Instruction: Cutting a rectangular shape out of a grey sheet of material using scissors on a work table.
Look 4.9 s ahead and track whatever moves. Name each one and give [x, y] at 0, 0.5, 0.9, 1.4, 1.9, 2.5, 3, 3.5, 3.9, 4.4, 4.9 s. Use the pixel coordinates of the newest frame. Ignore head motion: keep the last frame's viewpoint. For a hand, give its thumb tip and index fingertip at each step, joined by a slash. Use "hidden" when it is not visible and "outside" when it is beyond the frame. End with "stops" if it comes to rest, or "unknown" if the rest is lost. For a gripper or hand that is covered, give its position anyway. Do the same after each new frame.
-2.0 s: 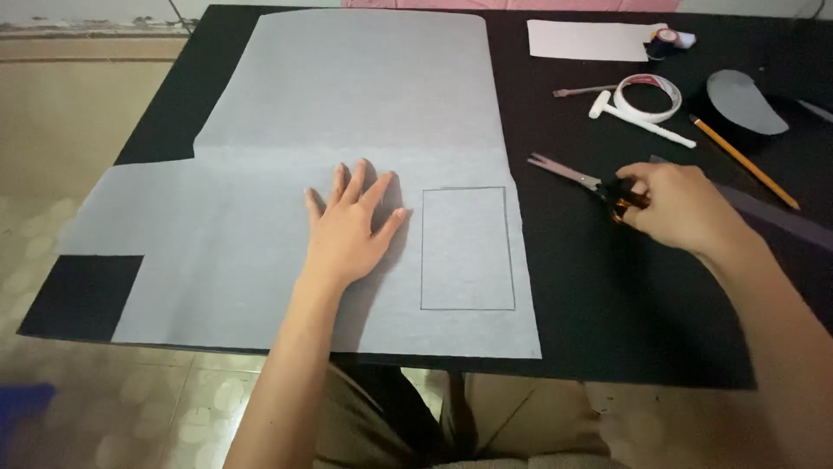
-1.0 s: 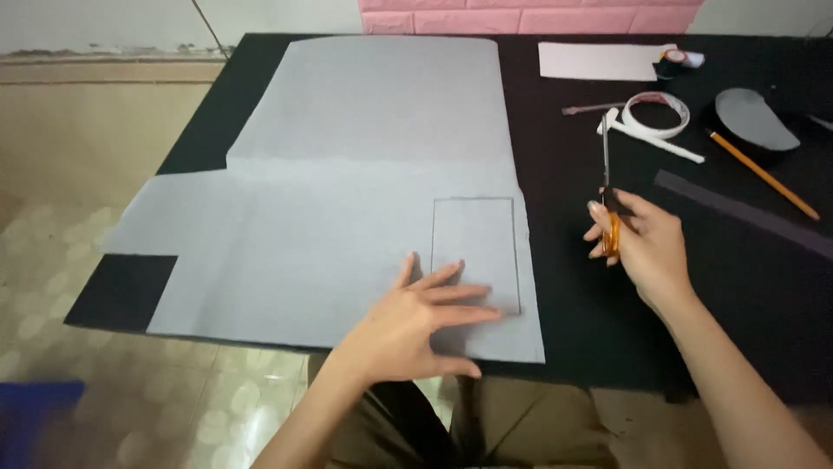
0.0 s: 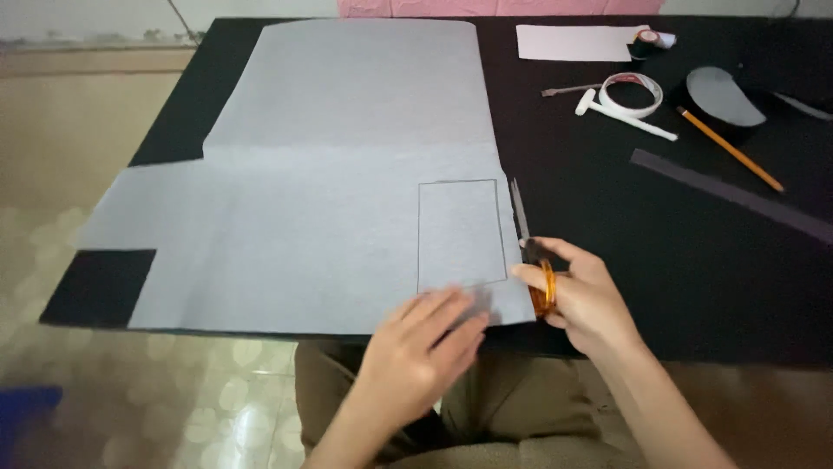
orange and black scissors: [530, 250] [558, 231] [619, 293] [608, 310] [588, 320] [552, 276] [482, 255] [507, 254] [481, 260] stops
large grey sheet with drawn rectangle: [344, 176] [351, 177] [356, 181] [354, 179] [353, 179] [317, 183] [295, 188] [299, 192] stops
left hand: [477, 334]/[481, 320] [457, 261]/[489, 249] [479, 266]/[492, 255] [479, 273]/[489, 259] [473, 276]/[485, 263] [350, 313]/[339, 295] [407, 365]/[374, 324] [360, 235]/[395, 246] [365, 244]/[401, 248] [376, 270]/[408, 259] [386, 283]/[414, 259]
right hand: [509, 267]/[516, 246] [534, 254]/[548, 224] [635, 291]/[586, 298] [616, 312]/[573, 318] [591, 328]/[556, 328] [550, 276]/[528, 295] [481, 266]/[468, 280] [510, 255]/[496, 270] [480, 267]/[463, 281] [488, 274]/[466, 280] [486, 280]/[459, 279]

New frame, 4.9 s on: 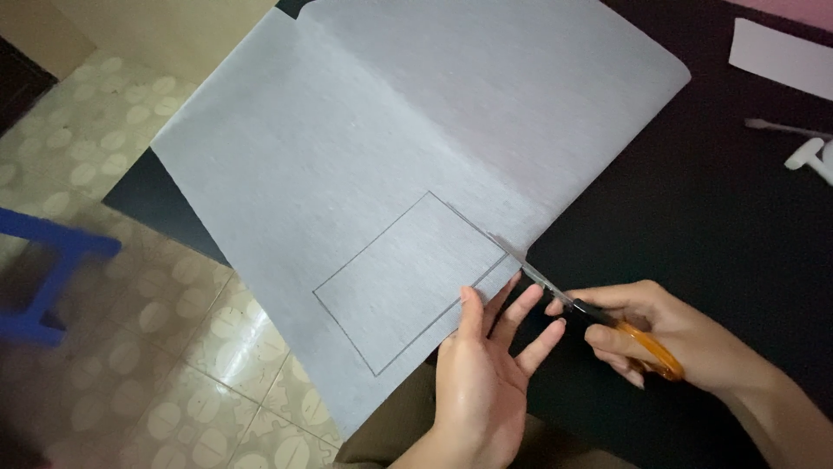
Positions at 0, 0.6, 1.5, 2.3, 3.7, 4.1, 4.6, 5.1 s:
orange and black scissors: [578, 306] [578, 305] [576, 306] [574, 297] [568, 295] [567, 296] [567, 286] [541, 273]
left hand: [464, 291]/[502, 271] [462, 289]/[495, 272] [461, 291]/[495, 278] [464, 291]/[516, 282] [469, 294]/[519, 283] [470, 291]/[516, 282] [470, 294]/[525, 285] [474, 294]/[522, 288]
right hand: [583, 331]/[544, 311] [579, 335]/[541, 301] [580, 351]/[549, 297] [579, 323]/[537, 296] [559, 327]/[528, 294] [559, 332]/[532, 287] [572, 307]/[527, 293] [531, 299]/[527, 316]

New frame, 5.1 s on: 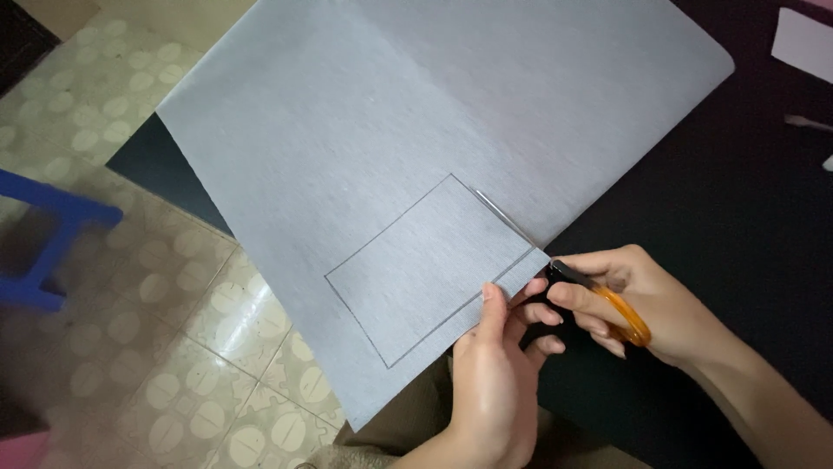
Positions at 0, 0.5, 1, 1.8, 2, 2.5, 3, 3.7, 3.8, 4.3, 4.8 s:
orange and black scissors: [560, 267] [558, 268] [557, 268] [545, 249] [542, 248] [541, 249] [542, 247] [524, 231] stops
right hand: [549, 293]/[542, 311] [546, 295]/[537, 306] [545, 296]/[529, 302] [530, 269]/[554, 302] [525, 270]/[558, 300] [525, 273]/[539, 300] [529, 275]/[521, 288] [504, 254]/[524, 279] [504, 256]/[508, 273] [507, 258]/[495, 258] [507, 258]/[502, 230]

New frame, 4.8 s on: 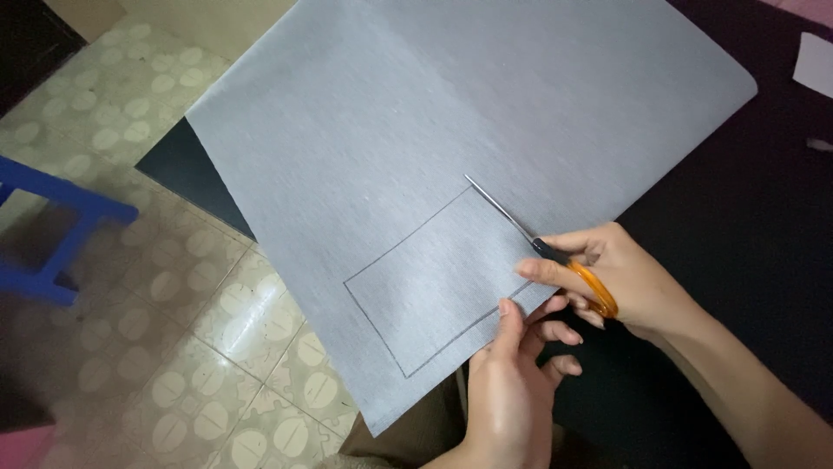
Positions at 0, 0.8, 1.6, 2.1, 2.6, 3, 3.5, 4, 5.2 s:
orange and black scissors: [540, 246] [534, 237] [534, 232] [532, 234] [532, 235] [533, 229] [528, 233] [527, 235] [728, 202]
large grey sheet with drawn rectangle: [432, 137] [433, 136] [433, 137] [433, 135] [433, 136] [433, 135] [432, 135] [431, 135] [449, 136]
left hand: [505, 300]/[557, 296] [504, 297]/[564, 296] [504, 299]/[560, 297] [501, 297]/[556, 291] [505, 298]/[557, 292] [504, 299]/[557, 293] [501, 297]/[556, 291] [501, 297]/[556, 291] [518, 229]/[509, 166]
right hand: [524, 272]/[518, 242] [512, 259]/[506, 266] [521, 248]/[533, 280] [514, 258]/[510, 270] [512, 259]/[507, 259] [517, 245]/[548, 279] [509, 257]/[502, 244] [507, 257]/[505, 271] [684, 205]/[684, 187]

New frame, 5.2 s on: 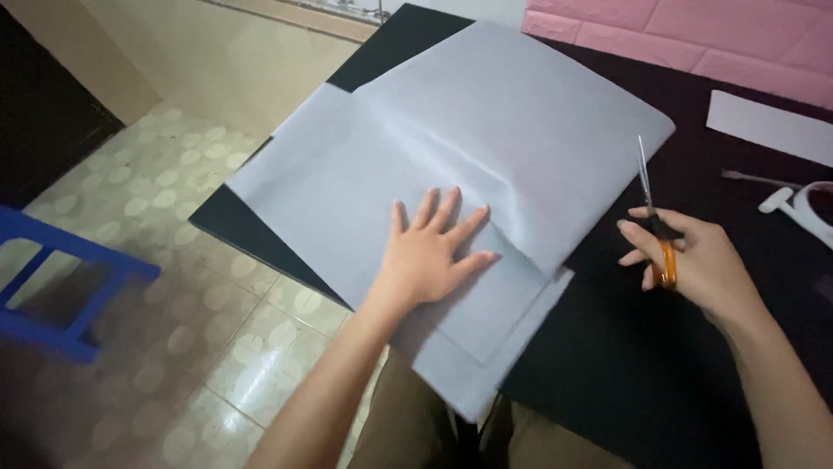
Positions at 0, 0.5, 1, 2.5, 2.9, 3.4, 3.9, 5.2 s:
orange and black scissors: [656, 223] [626, 222] [665, 219] [581, 458] [578, 456] [580, 456] [577, 459] [577, 441]
large grey sheet with drawn rectangle: [436, 185] [472, 186] [487, 199] [488, 207] stops
left hand: [494, 253]/[486, 206] [559, 276]/[529, 219] [567, 345]/[558, 277] [558, 388]/[565, 385] [555, 386]/[564, 388] [557, 395]/[564, 390] stops
right hand: [621, 227]/[625, 215] [610, 246]/[625, 190] [646, 239]/[666, 192] [549, 453]/[535, 463] [544, 443]/[538, 459] [548, 443]/[541, 462] [544, 448]/[539, 463] [548, 435]/outside

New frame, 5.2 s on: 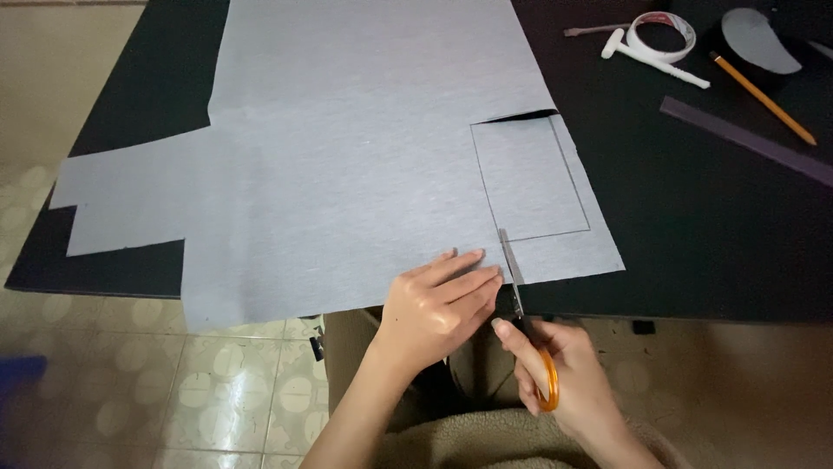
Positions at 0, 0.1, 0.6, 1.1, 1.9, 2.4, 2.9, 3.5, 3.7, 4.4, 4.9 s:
orange and black scissors: [522, 320] [522, 321] [526, 308] [525, 290] [522, 289] [522, 288] [524, 281] [519, 279] [517, 279] [516, 280] [535, 290]
right hand: [497, 328]/[512, 363] [495, 327]/[518, 364] [505, 303]/[504, 345] [504, 281]/[504, 324] [497, 283]/[502, 325] [493, 288]/[504, 326] [502, 278]/[505, 319] [489, 275]/[520, 326] [486, 276]/[510, 321] [483, 281]/[512, 326] [522, 292]/[516, 268]

